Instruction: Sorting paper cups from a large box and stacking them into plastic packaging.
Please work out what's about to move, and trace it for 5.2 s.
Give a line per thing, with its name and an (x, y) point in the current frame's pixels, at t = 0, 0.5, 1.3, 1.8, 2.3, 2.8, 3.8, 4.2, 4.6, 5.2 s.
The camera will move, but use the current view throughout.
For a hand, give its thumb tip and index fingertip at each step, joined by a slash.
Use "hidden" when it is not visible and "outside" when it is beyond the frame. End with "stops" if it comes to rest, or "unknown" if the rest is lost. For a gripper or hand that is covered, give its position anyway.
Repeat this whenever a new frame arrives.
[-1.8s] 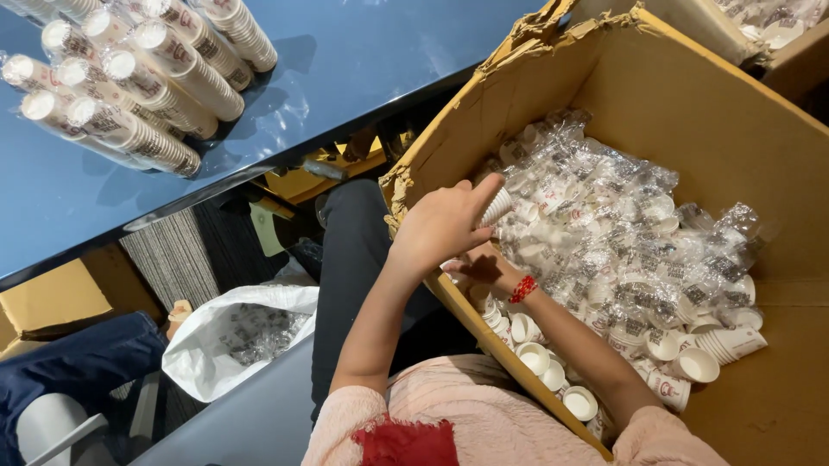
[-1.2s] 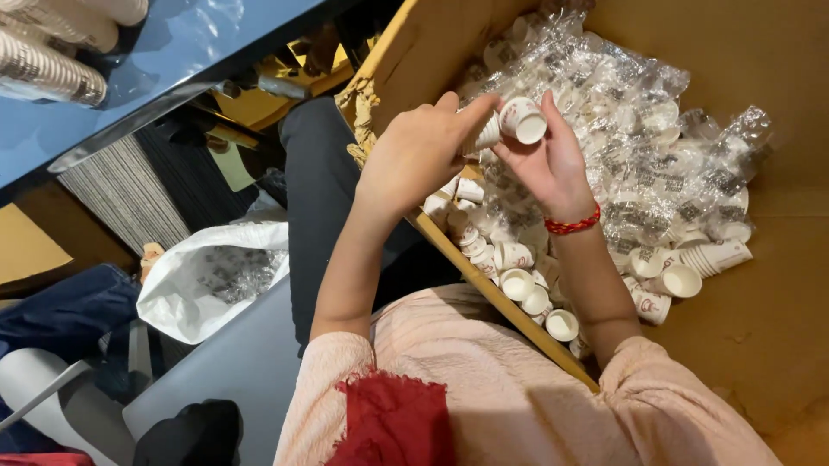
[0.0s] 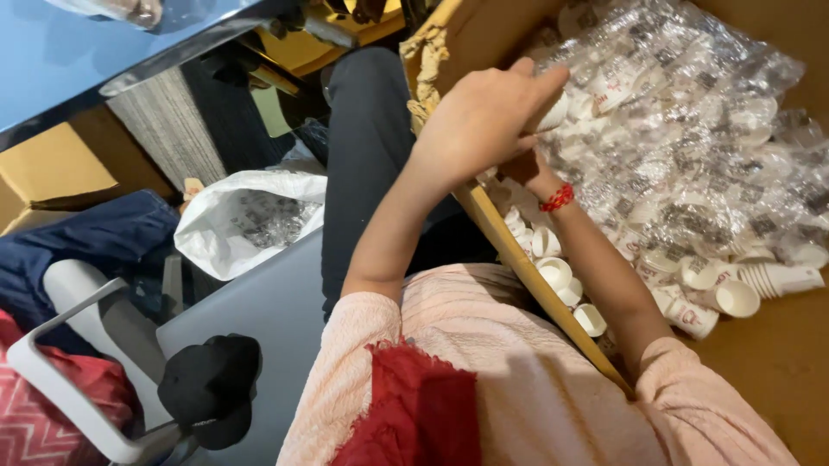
stack of white paper cups: (547, 114) (544, 106) (550, 112) (554, 116) (566, 94) (560, 101) (581, 57) (559, 65) (548, 65) (515, 75)
left hand: (532, 140)/(548, 84) (529, 115)/(549, 71) (525, 127)/(580, 56) (533, 120)/(577, 66) (527, 94)/(574, 57) (520, 111)/(583, 67) (571, 36)/outside (550, 59)/(569, 30) (537, 49)/(562, 44) (509, 66)/(537, 40)
right hand: (500, 140)/(499, 120) (585, 80)/(586, 69) (603, 80)/(595, 74) (581, 101)/(570, 84) (499, 159)/(495, 147) (554, 97)/(551, 86) (594, 77)/(558, 53) (525, 153)/(547, 86) (542, 119)/(556, 92) (611, 106)/(616, 93)

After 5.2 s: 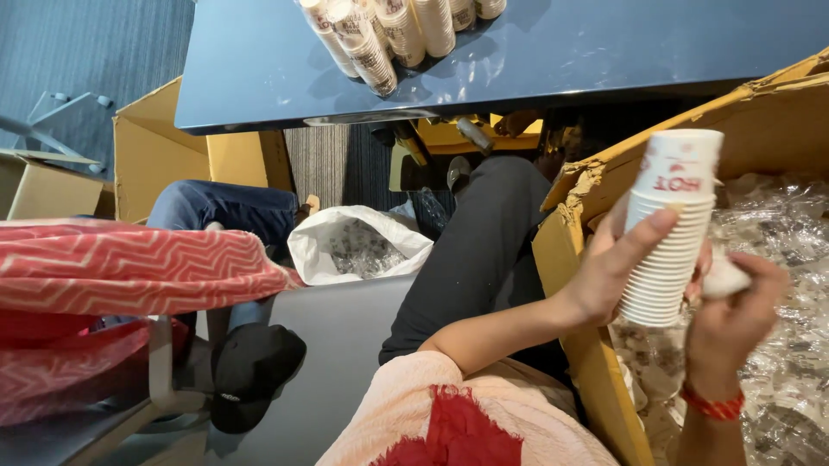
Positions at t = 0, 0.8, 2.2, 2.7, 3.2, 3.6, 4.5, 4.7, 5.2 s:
stack of white paper cups: (668, 230) (507, 145) (425, 41) (440, 40) (487, 26) stops
few nested white paper cups: hidden hidden (417, 4) (748, 186) hidden hidden hidden hidden hidden
left hand: (673, 224)/(697, 212) (482, 134)/(544, 131) (462, 49)/(420, 27) (468, 50)/(425, 27) (485, 167)/(453, 139) (475, 251)/(476, 238) (434, 261)/(436, 251) (436, 254)/(437, 245) (486, 225)/(445, 153)
right hand: (731, 287)/(739, 278) (639, 344)/(762, 347) (405, 11)/outside (744, 196)/(756, 175) outside (821, 253)/outside unknown

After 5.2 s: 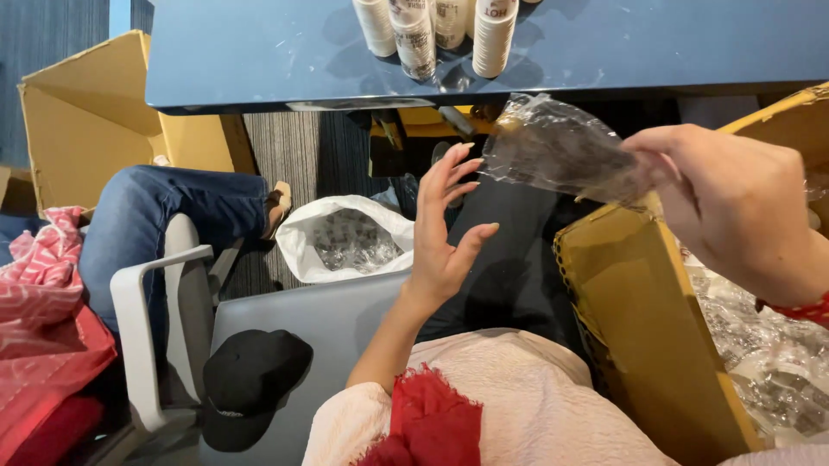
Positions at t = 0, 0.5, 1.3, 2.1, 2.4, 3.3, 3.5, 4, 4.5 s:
stack of white paper cups: (494, 32) (494, 32) (494, 32) (494, 32) (494, 32) (480, 54) (492, 163) (515, 221) (517, 260)
clear plastic sleeve: (563, 149) (475, 258) (466, 167) outside outside outside (498, 134) (542, 190) (540, 246)
left hand: (498, 223)/(460, 152) (447, 187)/(445, 184) (446, 155)/(448, 141) outside (444, 6)/(441, 2) (460, 87)/(459, 81) (492, 148)/(486, 139) (513, 242)/(515, 233) (518, 304)/(511, 223)
right hand: (648, 158)/(632, 139) (549, 166)/(535, 118) (460, 125)/(458, 132) outside outside/(492, 4) (509, 61)/(510, 65) (537, 124)/(533, 124) (492, 271)/(508, 240) (518, 287)/(518, 273)

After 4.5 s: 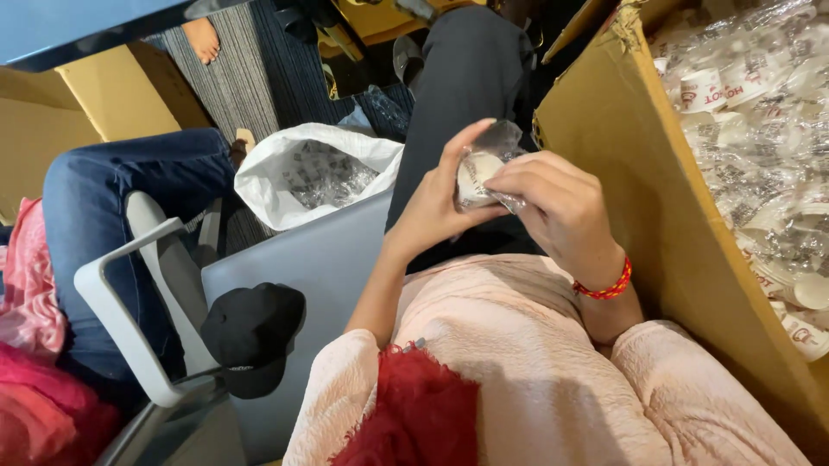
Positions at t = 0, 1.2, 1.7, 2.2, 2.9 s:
stack of white paper cups: (481, 179) (456, 152) (371, 75) outside outside
clear plastic sleeve: (487, 168) (456, 157) (373, 77) outside outside
left hand: (505, 215)/(479, 123) (426, 100)/(424, 76) (370, 87)/(331, 50) outside (516, 105)/(509, 65)
right hand: (499, 200)/(495, 184) (461, 213)/(478, 148) (493, 183)/(473, 144) (489, 181)/(481, 149) (495, 124)/(485, 96)

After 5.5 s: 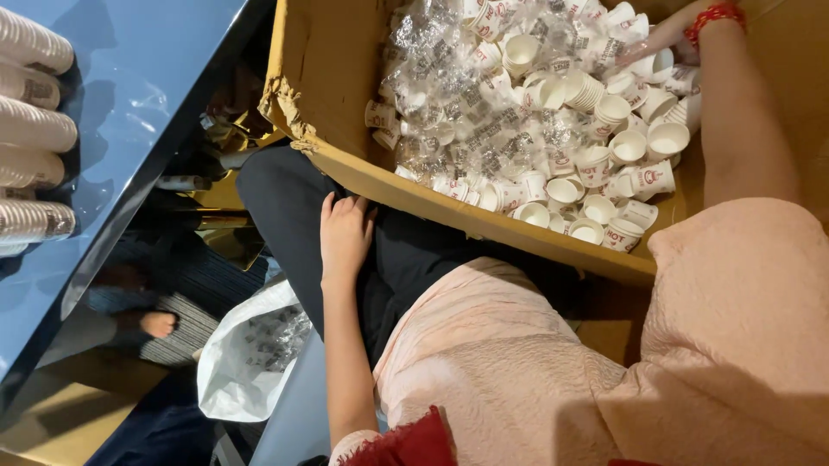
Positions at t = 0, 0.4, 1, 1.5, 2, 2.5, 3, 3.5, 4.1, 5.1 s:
stack of white paper cups: (576, 91) (576, 91) (576, 91) (576, 91) (576, 91) (576, 91) (540, 48) (501, 2) (512, 170) (388, 235)
left hand: (372, 211)/(366, 198) (375, 207)/(369, 194) (372, 206)/(367, 192) (373, 205)/(367, 192) (376, 203)/(368, 187) (378, 206)/(370, 191) (376, 206)/(369, 192) (375, 211)/(369, 197) (435, 299)/(349, 282) (368, 305)/(287, 254)
right hand: (587, 12)/(588, 19) (576, 58)/(570, 67) (497, 75)/(490, 90) outside/(472, 0) (409, 73)/(397, 55) (471, 42)/(446, 23) (480, 65)/(467, 61) (495, 61)/(485, 36) (428, 284)/(424, 241) (413, 54)/(414, 41)

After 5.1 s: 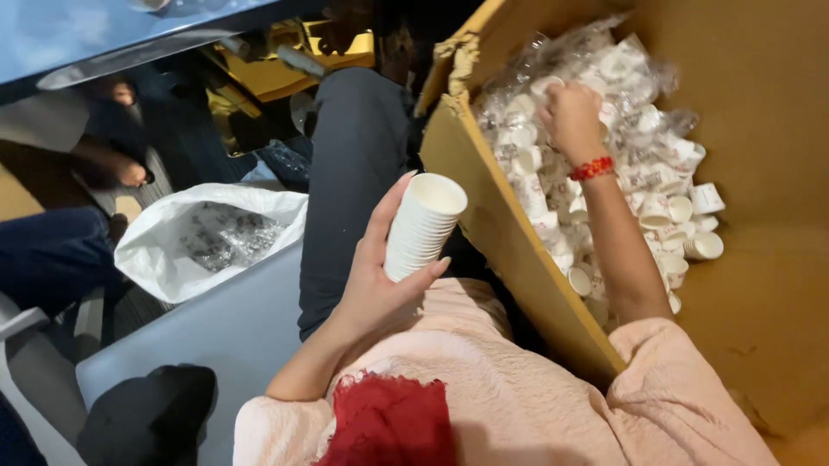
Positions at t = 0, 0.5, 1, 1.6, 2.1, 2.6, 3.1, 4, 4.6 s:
stack of white paper cups: (422, 228) (446, 207) (376, 195) (284, 50) outside outside outside outside outside
few nested white paper cups: hidden (486, 162) (460, 155) hidden hidden hidden hidden hidden hidden
left hand: (443, 267)/(406, 180) (446, 257)/(427, 166) (223, 260)/(332, 171) (181, 42)/outside outside outside outside outside outside
right hand: (542, 109)/(551, 101) (502, 182)/(486, 166) (457, 196)/(443, 170) (409, 247)/(384, 177) (400, 228)/(371, 189) outside outside outside outside

